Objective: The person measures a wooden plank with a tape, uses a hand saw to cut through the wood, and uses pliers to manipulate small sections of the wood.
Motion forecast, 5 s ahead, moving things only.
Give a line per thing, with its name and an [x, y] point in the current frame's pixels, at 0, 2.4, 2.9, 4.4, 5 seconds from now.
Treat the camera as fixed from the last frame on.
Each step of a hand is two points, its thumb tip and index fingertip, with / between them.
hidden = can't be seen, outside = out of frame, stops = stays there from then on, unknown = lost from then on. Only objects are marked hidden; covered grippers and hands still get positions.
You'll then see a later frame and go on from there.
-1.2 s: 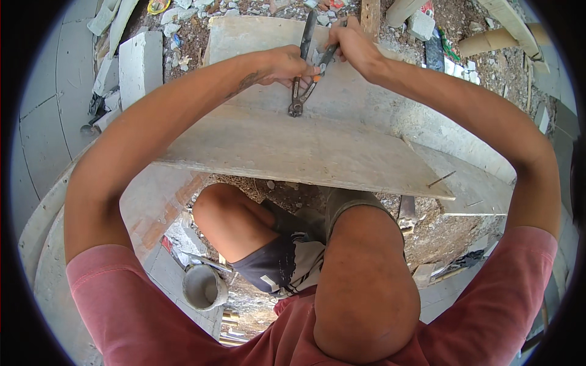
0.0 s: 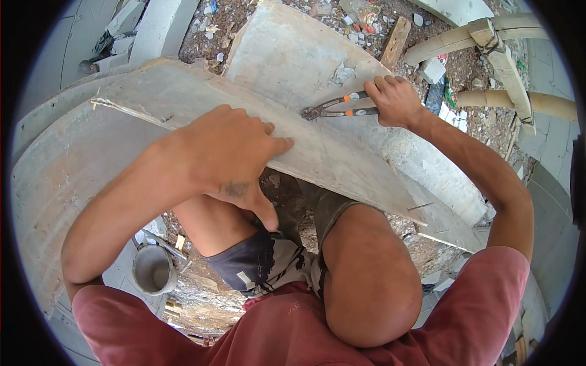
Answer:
pliers with black and orange handles: [350, 105] [350, 122] [333, 82] [450, 279] [340, 184]
short plywood panel with grey and orange faces: [270, 133] [278, 140] [285, 127] [356, 71] [372, 64]
left hand: [263, 177]/[273, 133] [232, 151]/[261, 133] [241, 134]/[265, 119] [347, 29]/[357, 16] [387, 6]/outside
right hand: [379, 100]/[372, 87] [375, 130]/[375, 114] [363, 66]/[339, 56] [430, 292]/[442, 276] [336, 210]/[335, 211]

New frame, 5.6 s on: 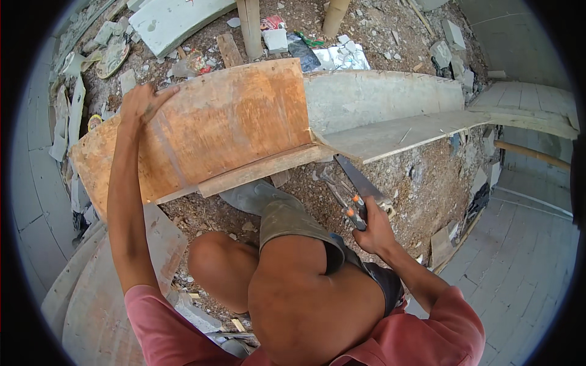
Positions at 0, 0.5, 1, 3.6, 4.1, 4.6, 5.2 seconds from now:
pliers with black and orange handles: [353, 205] [304, 168] [293, 166] hidden [346, 189] stops
short plywood panel with grey and orange faces: [203, 130] [197, 118] [184, 129] [464, 120] [516, 218] [523, 245] [448, 204]
left hand: [177, 88]/[148, 102] [166, 86]/[131, 95] [157, 82]/[133, 100] unknown
right hand: [358, 224]/[363, 204] [313, 184]/[320, 168] [296, 187]/[308, 169] [513, 164]/[527, 148] unknown

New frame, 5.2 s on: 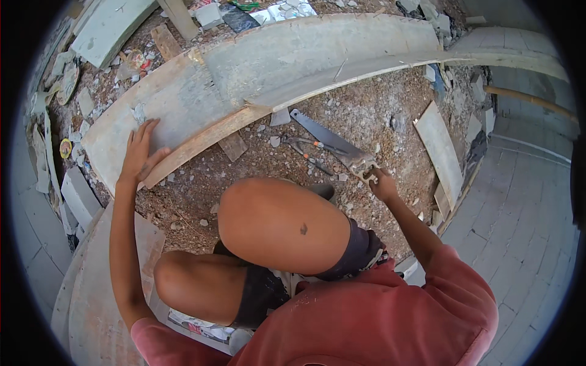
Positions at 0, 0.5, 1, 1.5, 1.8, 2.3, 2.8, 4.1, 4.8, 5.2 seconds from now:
hand saw with wooden handle: [339, 146] [337, 148] [354, 164] [471, 163] [422, 218] [290, 166] [255, 125] [255, 104] [250, 61] [246, 54]
long grey plywood formwork with timber batten: [266, 78] [266, 78] [266, 78] [266, 78] [266, 78] [252, 85] [285, 114] [307, 113] [301, 100] [299, 96]
left hand: [173, 149]/[159, 115] [201, 55]/[190, 39] [209, 38]/[198, 29] [220, 14]/[204, 12] [203, 27]/[195, 34] [217, 24]/[210, 40] [205, 28]/[210, 39] [220, 45]/[205, 56] [229, 41]/[214, 52] [228, 45]/[216, 53]
right hand: [374, 183]/[374, 173] [369, 187]/[366, 179] [392, 197]/[387, 197] [503, 227]/[516, 187] [472, 276]/[492, 213] [309, 226]/[316, 199] [272, 192]/[285, 167] [279, 163]/[286, 128] [272, 125]/[280, 89] [271, 109]/[273, 77]

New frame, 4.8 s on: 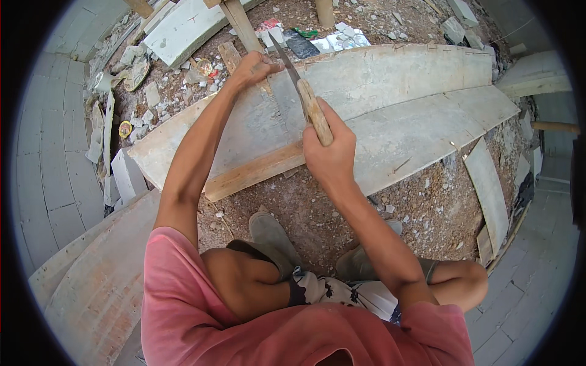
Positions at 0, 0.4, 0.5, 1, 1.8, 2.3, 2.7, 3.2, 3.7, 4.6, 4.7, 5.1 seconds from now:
hand saw with wooden handle: [300, 85] [294, 79] [301, 101] [290, 77] [300, 141] [299, 82] [311, 144] [308, 97] [311, 144] [301, 101] [312, 154] [318, 159]
long grey plywood formwork with timber batten: [339, 112] [337, 109] [320, 113] [337, 112] [297, 134] [343, 136] [315, 144] [353, 137] [320, 139] [346, 139] [320, 141] [326, 141]
left hand: [282, 66]/[268, 75] [281, 70]/[271, 77] [278, 71]/[268, 78] [286, 74]/[273, 80] [279, 74]/[267, 78] [283, 73]/[270, 77] [274, 74]/[262, 79] [281, 79]/[273, 78] [271, 78]/[265, 78] [281, 79]/[274, 78] [271, 80]/[265, 78] [270, 81]/[265, 79]
right hand: [315, 139]/[323, 108] [315, 124]/[318, 96] [314, 140]/[318, 111] [317, 130]/[317, 102] [315, 178]/[322, 141] [316, 149]/[316, 117] [321, 180]/[328, 144] [326, 157]/[334, 123] [320, 179]/[326, 144] [317, 147]/[323, 115] [329, 193]/[334, 156] [336, 195]/[341, 158]

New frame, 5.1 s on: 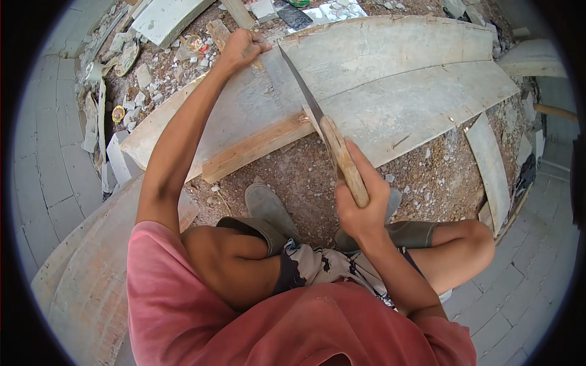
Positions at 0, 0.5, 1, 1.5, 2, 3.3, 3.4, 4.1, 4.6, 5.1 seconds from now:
hand saw with wooden handle: [320, 116] [311, 74] [322, 124] [312, 69] [329, 120] [307, 67] [316, 77] [310, 68] [322, 121] [302, 52]
long grey plywood formwork with timber batten: [328, 91] [349, 90] [329, 94] [357, 85] [337, 87] [357, 85] [356, 86] [362, 87] [333, 96] [344, 69]
left hand: [272, 45]/[267, 44] [280, 40]/[275, 41] [274, 44]/[268, 43] [282, 40]/[277, 39] [274, 40]/[269, 39] [292, 37]/[287, 39] [286, 39]/[281, 40] [281, 42]/[282, 42] [278, 46]/[275, 46] [284, 18]/[275, 21]
right hand: [341, 155]/[345, 116] [336, 126]/[337, 92] [341, 168]/[347, 129] [341, 124]/[342, 93] [356, 182]/[361, 142] [356, 155]/[355, 122] [355, 158]/[353, 126] [326, 98]/[324, 78] [344, 148]/[339, 118] [306, 77]/[315, 58]

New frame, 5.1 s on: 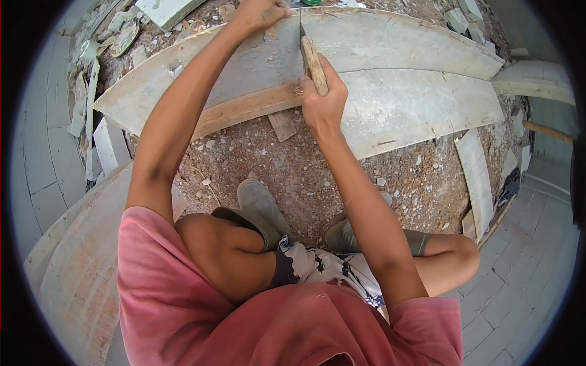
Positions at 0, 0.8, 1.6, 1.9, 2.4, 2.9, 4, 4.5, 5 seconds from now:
hand saw with wooden handle: [309, 50] [310, 94] [325, 130] [324, 95] [323, 117] [318, 85] [340, 96] [319, 80] [324, 121]
long grey plywood formwork with timber batten: [342, 71] [322, 78] [326, 74] [330, 77] [323, 78] [322, 77] [330, 75] [332, 68] [318, 67]
left hand: [291, 14]/[279, 15] [318, 25]/[301, 15] [320, 14]/outside [320, 19]/outside [315, 13]/outside [295, 17]/[283, 4] [288, 13]/[281, 10] [292, 10]/outside [276, 6]/[269, 1]
right hand: [311, 76]/[320, 58] [320, 136]/[326, 112] [333, 184]/[341, 157] [335, 139]/[335, 120] [335, 162]/[335, 140] [322, 122]/[328, 103] [330, 122]/[332, 101] [336, 103]/[335, 83] [338, 154]/[338, 131]

